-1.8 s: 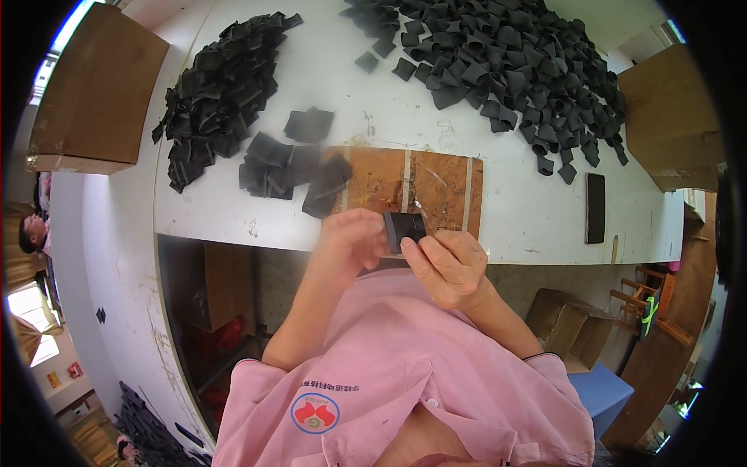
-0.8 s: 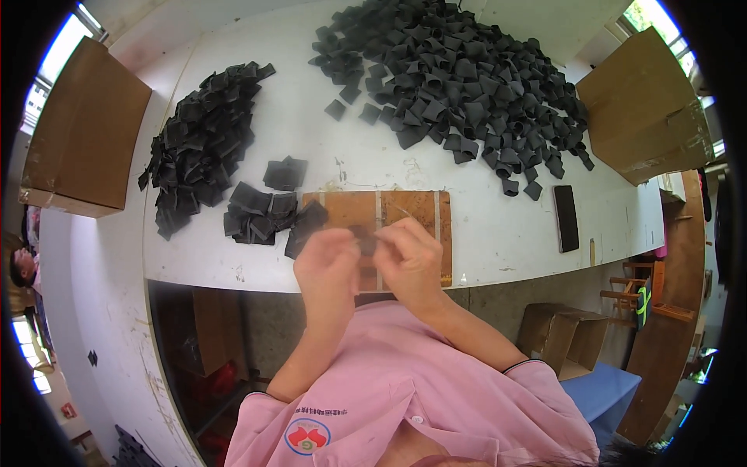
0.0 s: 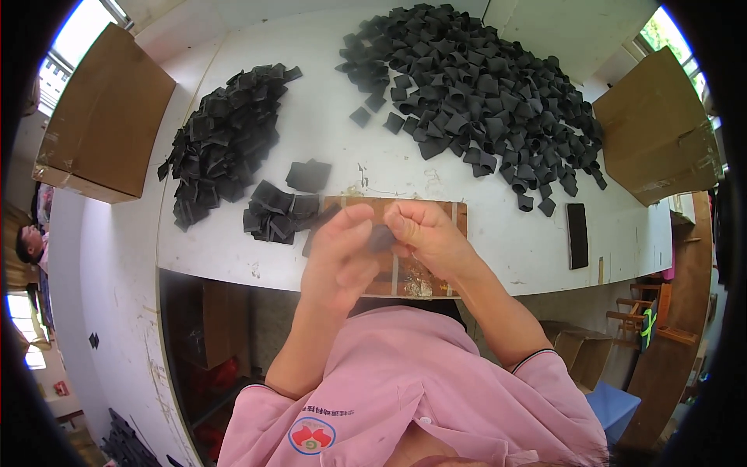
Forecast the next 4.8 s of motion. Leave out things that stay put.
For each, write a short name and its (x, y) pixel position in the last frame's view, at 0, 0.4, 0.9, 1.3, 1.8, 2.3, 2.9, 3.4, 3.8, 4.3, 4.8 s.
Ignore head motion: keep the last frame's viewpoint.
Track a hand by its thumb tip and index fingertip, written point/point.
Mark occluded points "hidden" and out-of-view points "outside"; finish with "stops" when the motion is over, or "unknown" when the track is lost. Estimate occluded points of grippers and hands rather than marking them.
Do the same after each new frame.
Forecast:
black fabric sleeve: (379, 238) (382, 239) (397, 236) (368, 234) (391, 233) (396, 233) (376, 236) (393, 233) (393, 235) hidden hidden
black fabric sleeve: hidden hidden hidden hidden hidden hidden hidden hidden hidden (318, 234) (347, 251)
left hand: (355, 231)/(368, 215) (358, 229)/(364, 211) (384, 235)/(386, 221) (338, 233)/(343, 228) (380, 240)/(382, 222) (388, 240)/(383, 223) (369, 235)/(365, 231) (365, 236)/(373, 222) (372, 233)/(370, 227) (312, 243)/(307, 237) (328, 249)/(324, 251)
right hand: (390, 216)/(390, 239) (389, 218)/(391, 237) (382, 259)/(397, 221) (390, 248)/(399, 233) (392, 247)/(399, 235) (393, 247)/(390, 231) (393, 242)/(392, 228) (389, 246)/(393, 219) (391, 240)/(393, 234) (445, 181)/(430, 185) (363, 274)/(369, 268)

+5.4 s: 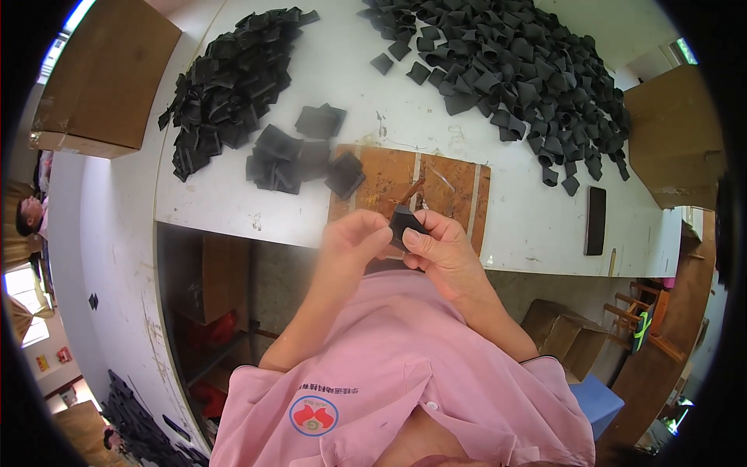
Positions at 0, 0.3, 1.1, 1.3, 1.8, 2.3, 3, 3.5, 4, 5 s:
black fabric sleeve: (405, 228) (427, 238) (418, 226) (415, 219) (413, 211) (411, 217) (409, 212) (409, 230) (413, 220) (403, 196)
left hand: (388, 230)/(388, 226) (389, 228)/(389, 224) (415, 235)/(412, 237) (406, 223)/(405, 222) (399, 212)/(399, 202) (397, 209)/(391, 206) (397, 215)/(393, 212) (395, 225)/(392, 218) (393, 219)/(389, 206) (379, 189)/(391, 169)
right hand: (407, 230)/(402, 229) (409, 237)/(426, 232) (415, 248)/(424, 228) (426, 226)/(426, 218) (428, 214)/(425, 214) (415, 233)/(436, 213) (417, 227)/(420, 214) (422, 218)/(421, 229) (420, 219)/(427, 228) (415, 186)/(420, 195)

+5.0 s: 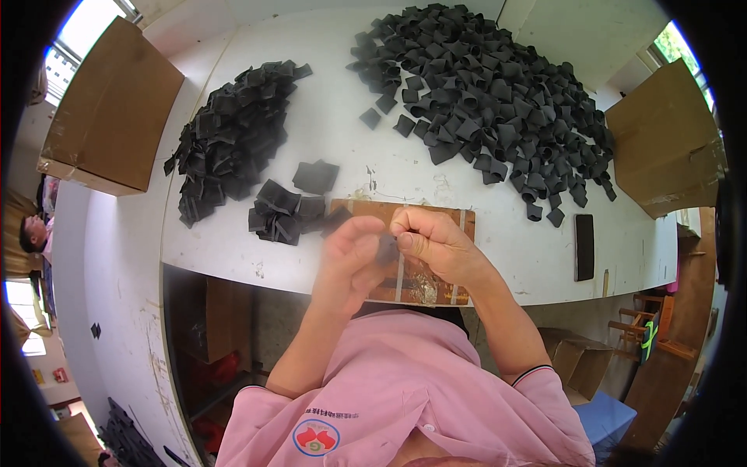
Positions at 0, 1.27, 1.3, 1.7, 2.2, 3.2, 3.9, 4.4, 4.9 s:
black fabric sleeve: (388, 249) hidden hidden (380, 242) (384, 236) (404, 254) (406, 275) (426, 260) hidden
black fabric sleeve: (338, 227) (338, 227) (338, 227) (338, 227) (338, 227) (338, 227) (338, 227) (338, 227) (341, 245)
left hand: (366, 243)/(377, 224) (399, 243)/(399, 235) (398, 243)/(399, 235) (345, 241)/(359, 232) (374, 235)/(375, 231) (393, 273)/(388, 270) (394, 272)/(387, 245) (363, 261)/(354, 248) (345, 256)/(344, 247)
right hand: (397, 239)/(402, 247) (403, 250)/(410, 242) (401, 253)/(410, 243) (404, 253)/(410, 250) (394, 253)/(408, 247) (425, 270)/(427, 269) (422, 272)/(425, 265) (438, 250)/(443, 264) (392, 278)/(396, 270)

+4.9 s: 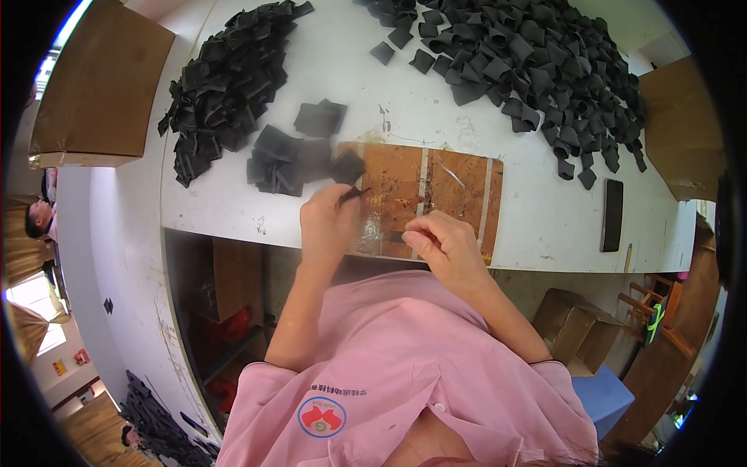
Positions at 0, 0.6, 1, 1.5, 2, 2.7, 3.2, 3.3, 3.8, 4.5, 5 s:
black fabric sleeve: (350, 195) (436, 235) (423, 224) (428, 229) (422, 227) (426, 204) (387, 194) (388, 195) (482, 101) (486, 118) (486, 118)
black fabric sleeve: (347, 167) (347, 167) (347, 167) (347, 167) (347, 167) hidden hidden hidden (346, 165) (405, 229) (410, 239)
left hand: (355, 207)/(354, 197) (421, 256)/(413, 234) (413, 248)/(409, 238) (418, 238)/(414, 218) (379, 215)/(389, 188) (409, 202)/(409, 187) (353, 195)/(367, 188) (350, 196)/(364, 191) (348, 181)/(343, 169) (381, 243)/(384, 228) (390, 228)/(393, 235)
right hand: (409, 236)/(414, 225) (445, 226)/(433, 228) (434, 244)/(445, 223) (433, 226)/(436, 223) (442, 190)/(432, 216) (414, 222)/(434, 191) (413, 218)/(425, 199) (418, 211)/(427, 198) (475, 136)/(465, 134) (409, 235)/(412, 229) (418, 254)/(426, 235)

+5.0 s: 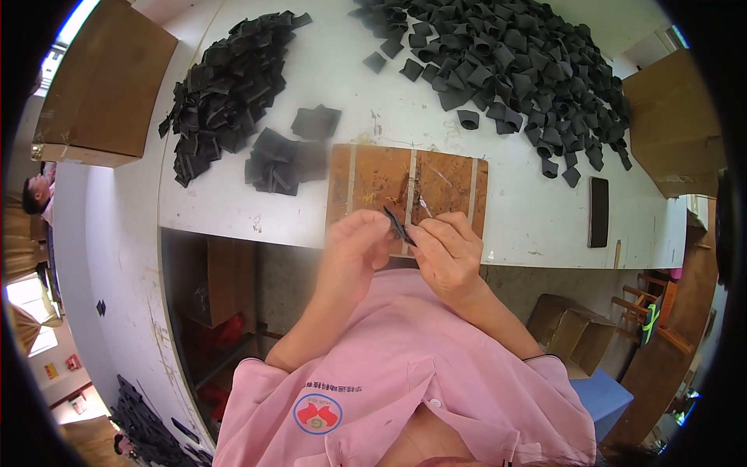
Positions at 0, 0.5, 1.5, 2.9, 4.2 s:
black fabric sleeve: (398, 226) (360, 209) (393, 214) (409, 219) (376, 174)
left hand: (380, 219)/(382, 225) (361, 216)/(352, 206) (386, 224)/(378, 223) (399, 226)/(394, 211) (338, 174)/(348, 170)
right hand: (407, 243)/(413, 223) (415, 220)/(417, 221) (403, 222)/(401, 215) (418, 212)/(421, 209) (397, 200)/(411, 176)

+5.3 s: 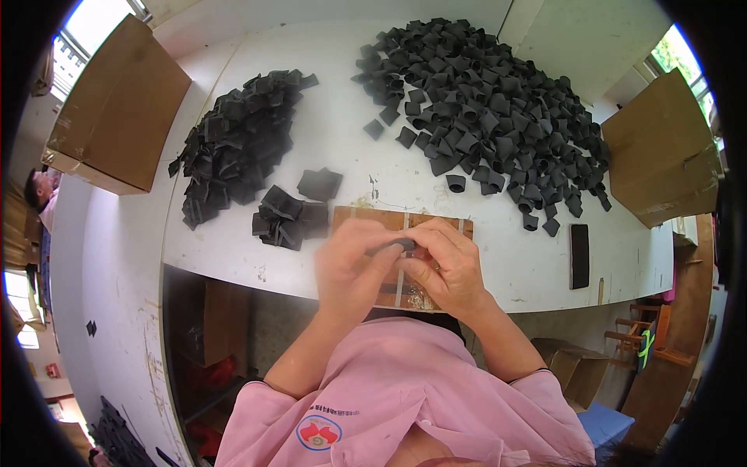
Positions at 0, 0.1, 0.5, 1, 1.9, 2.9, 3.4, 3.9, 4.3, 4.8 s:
black fabric sleeve: (394, 245) (408, 243) (396, 241) (411, 240) hidden hidden hidden hidden hidden hidden
small stack of black fabric sleeves: (320, 184) (320, 184) (320, 184) (320, 184) (355, 181) (370, 240) stops
black fabric sleeve: hidden hidden hidden hidden hidden (362, 240) (414, 291) (402, 278) (393, 274) (403, 272)
left hand: (394, 249)/(396, 235) (394, 247)/(398, 236) (391, 244)/(390, 235) (399, 241)/(401, 231) (349, 187)/(341, 174) (354, 255)/(351, 254) (380, 278)/(395, 276) (393, 283)/(394, 279) (385, 274)/(386, 269) (384, 266)/(387, 257)
right hand: (403, 259)/(407, 240) (405, 256)/(407, 237) (402, 249)/(402, 238) (413, 248)/(407, 238) (442, 232)/(434, 230) (396, 287)/(392, 286) (425, 280)/(409, 281) (417, 270)/(422, 263) (403, 277)/(404, 272) (417, 265)/(414, 270)

